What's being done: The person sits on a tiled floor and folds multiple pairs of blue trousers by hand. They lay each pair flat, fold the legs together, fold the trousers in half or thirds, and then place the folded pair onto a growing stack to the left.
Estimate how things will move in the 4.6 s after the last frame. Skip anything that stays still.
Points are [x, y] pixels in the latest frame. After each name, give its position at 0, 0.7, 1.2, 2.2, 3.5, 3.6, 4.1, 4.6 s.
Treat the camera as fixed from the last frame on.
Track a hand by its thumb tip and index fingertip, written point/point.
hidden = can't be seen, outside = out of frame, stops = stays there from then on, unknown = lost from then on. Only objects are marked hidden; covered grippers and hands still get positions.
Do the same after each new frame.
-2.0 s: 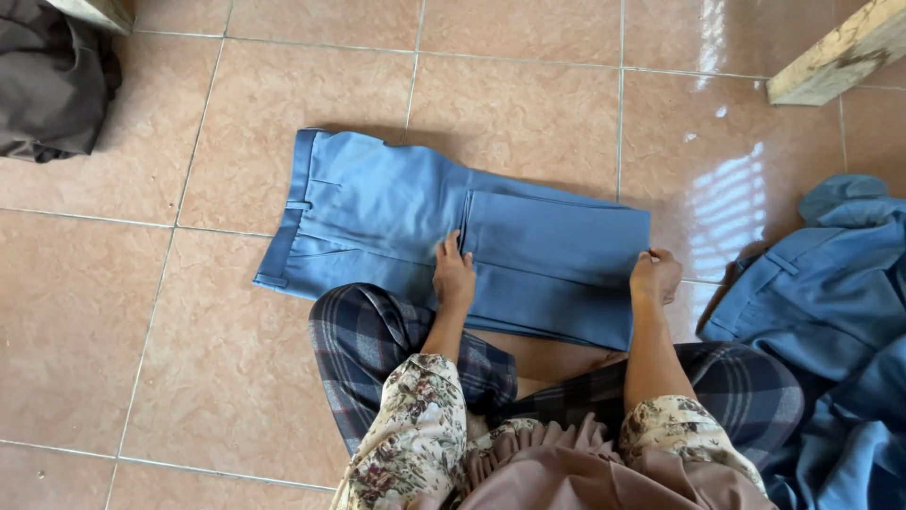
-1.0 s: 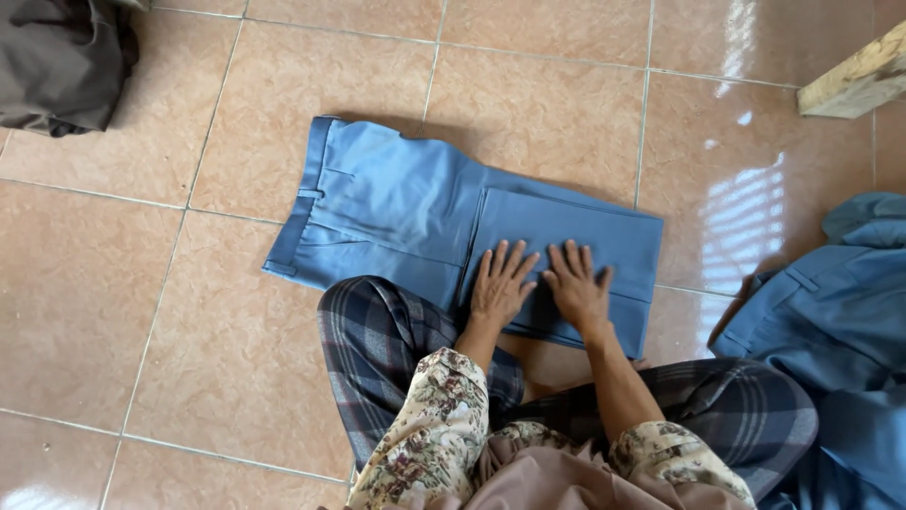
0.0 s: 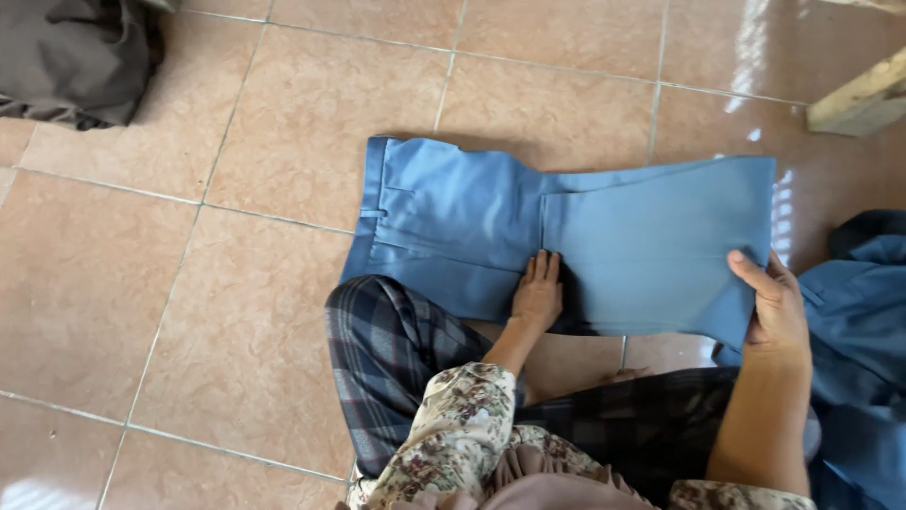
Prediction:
blue trousers: [552, 241] [578, 236] [538, 241] [491, 235] [530, 219] [530, 219] [528, 221] [533, 213]
left hand: [560, 285]/[554, 254] [514, 225]/[524, 227] [459, 235]/[448, 228] [470, 252]/[443, 233] [461, 262]/[446, 261] [466, 263]/[449, 261] [462, 267]/[449, 264] [439, 237]/[436, 240]
right hand: [731, 255]/[734, 239] [617, 253]/[631, 215] [573, 293]/[577, 264] [543, 309]/[534, 267] [575, 306]/[593, 304] [573, 307]/[590, 303] [572, 308]/[587, 304] [602, 289]/[616, 288]

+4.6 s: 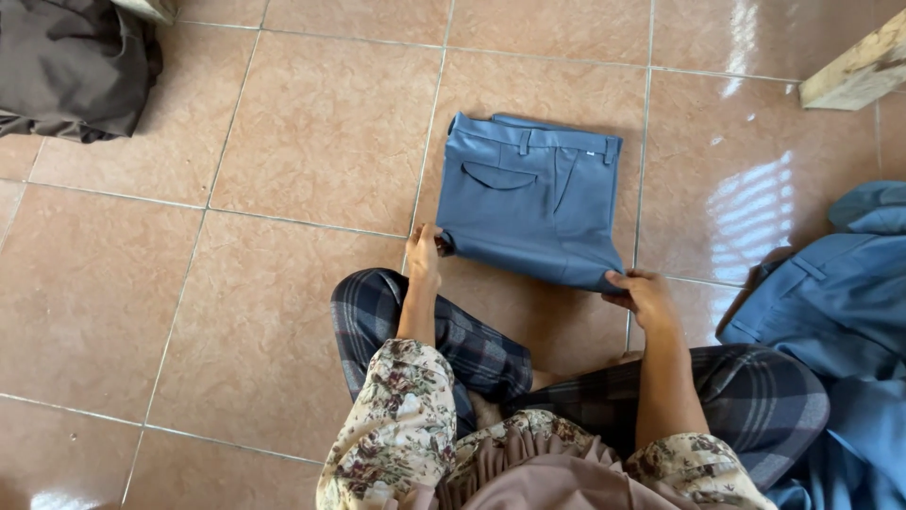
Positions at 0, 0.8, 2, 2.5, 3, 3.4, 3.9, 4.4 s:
left hand: [439, 231]/[435, 234] [438, 228]/[433, 232] [450, 181]/[443, 190] [451, 209]/[436, 219] [456, 198]/[442, 206] [460, 190]/[436, 193] [478, 175]/[440, 169] [469, 228]/[451, 227]
right hand: [602, 275]/[616, 274] [588, 278]/[601, 271] [629, 230]/[632, 232] [620, 247]/[632, 254] [607, 227]/[614, 231] [597, 207]/[612, 206] [626, 201]/[639, 193] [606, 262]/[631, 249]

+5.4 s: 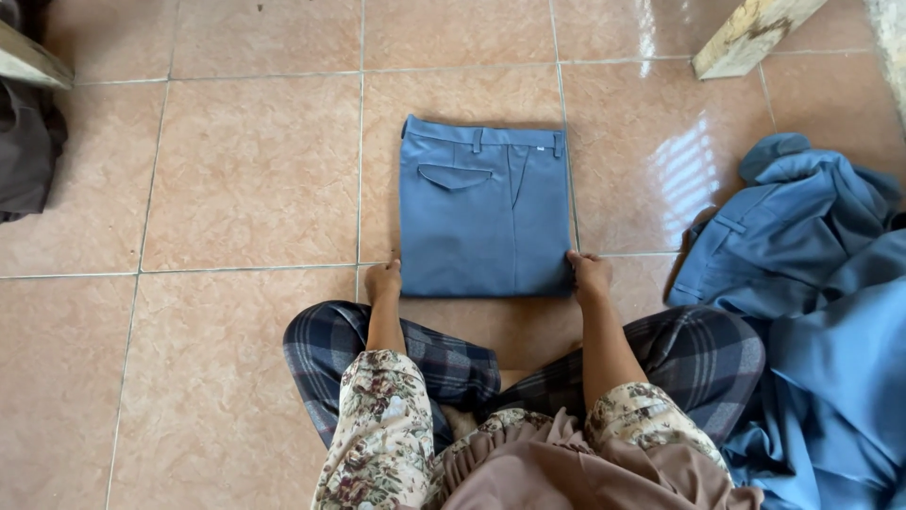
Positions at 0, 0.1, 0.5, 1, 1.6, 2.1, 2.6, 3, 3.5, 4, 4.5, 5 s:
blue trousers: [484, 211] [483, 213] [485, 213] [486, 224] [492, 221] [492, 221] [489, 226] [474, 223] [424, 268] [167, 322] [192, 365] [192, 365]
left hand: [395, 260]/[393, 267] [399, 263]/[392, 270] [397, 261]/[391, 274] [416, 264]/[389, 252] [448, 239]/[435, 216] [454, 242]/[440, 219] [510, 304]/[507, 314] [488, 281]/[473, 292] [378, 287]/[373, 279] [82, 410]/[98, 392] [240, 438]/[182, 455] [258, 333]/[220, 329]
right hand: [568, 252]/[572, 256] [565, 251]/[571, 256] [561, 255]/[572, 255] [558, 269]/[575, 250] [533, 238]/[550, 216] [536, 241]/[554, 219] [544, 273]/[580, 241] [513, 275]/[538, 269] [526, 218]/[530, 225] [234, 204]/[254, 171] [297, 284]/[296, 258] [260, 321]/[253, 285]

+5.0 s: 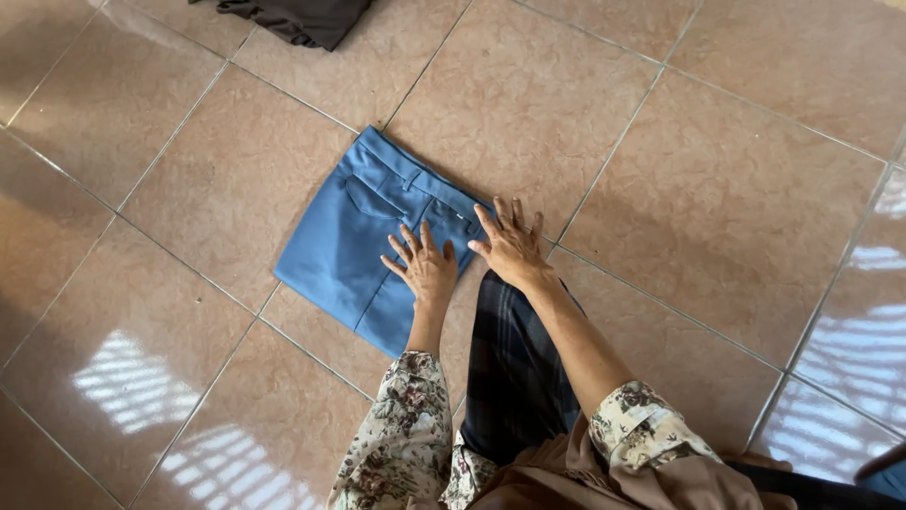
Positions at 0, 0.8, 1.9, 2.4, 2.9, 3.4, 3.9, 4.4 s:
blue trousers: hidden hidden outside outside outside outside outside [841, 413]
left hand: [450, 246]/[423, 224] [713, 298]/[704, 253] outside outside outside outside [760, 312]/[706, 296] [692, 238]/[664, 238]
right hand: [471, 240]/[479, 206] [762, 306]/[802, 282] outside outside outside outside [716, 328]/[727, 326] [743, 351]/[751, 311]

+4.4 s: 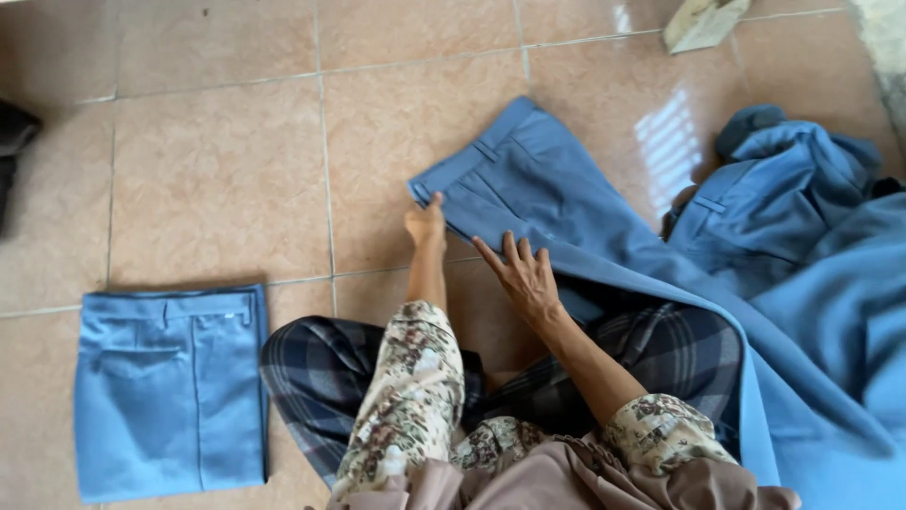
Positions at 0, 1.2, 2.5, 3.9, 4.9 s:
blue trousers: [616, 248] [406, 255] [386, 228] [382, 225] [380, 220]
left hand: [438, 194]/[426, 204] [413, 247]/[420, 282] [304, 229]/[312, 240] [380, 270]/[387, 271] [381, 269]/[378, 267]
right hand: [505, 264]/[477, 236] [451, 301]/[454, 302] [491, 277]/[497, 262] [545, 250]/[572, 233] [534, 208]/[542, 202]

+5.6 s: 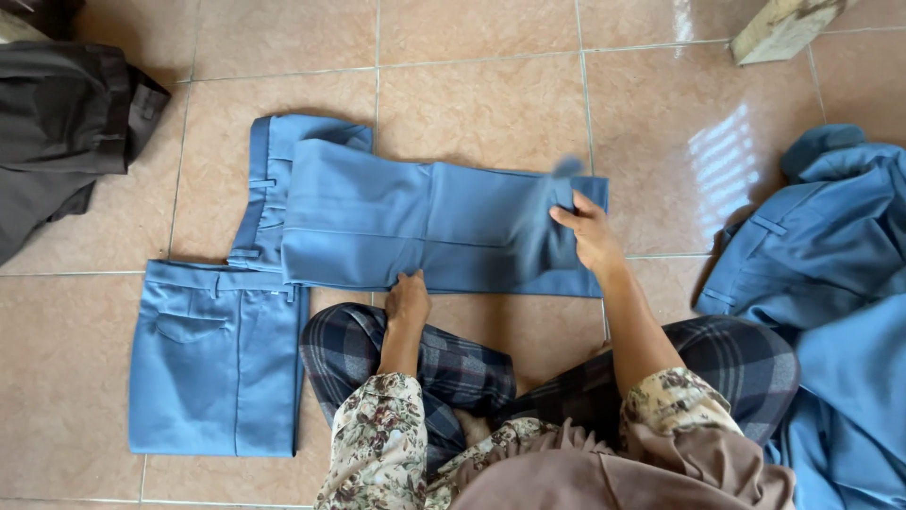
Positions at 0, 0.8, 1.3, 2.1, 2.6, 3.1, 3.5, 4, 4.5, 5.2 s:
blue trousers: [422, 220] [426, 227] [428, 225] [433, 222] [545, 239] [501, 221] [464, 222] [460, 217] stops
left hand: [417, 295]/[419, 274] [417, 290]/[419, 292] [558, 241]/[553, 212] [476, 245]/[457, 222] [649, 287]/[631, 259] [506, 218]/[524, 227] [481, 249]/[468, 229] [520, 254]/[515, 225] [498, 268]/[491, 238] [494, 260]/[483, 240]
right hand: [557, 216]/[561, 194] [589, 245]/[612, 227] [586, 252]/[610, 249] [613, 228]/[635, 219] [820, 194]/[830, 172] [611, 215]/[611, 178] [609, 223]/[615, 198] [552, 253]/[554, 232] [547, 252]/[560, 227] [646, 222]/[657, 210]

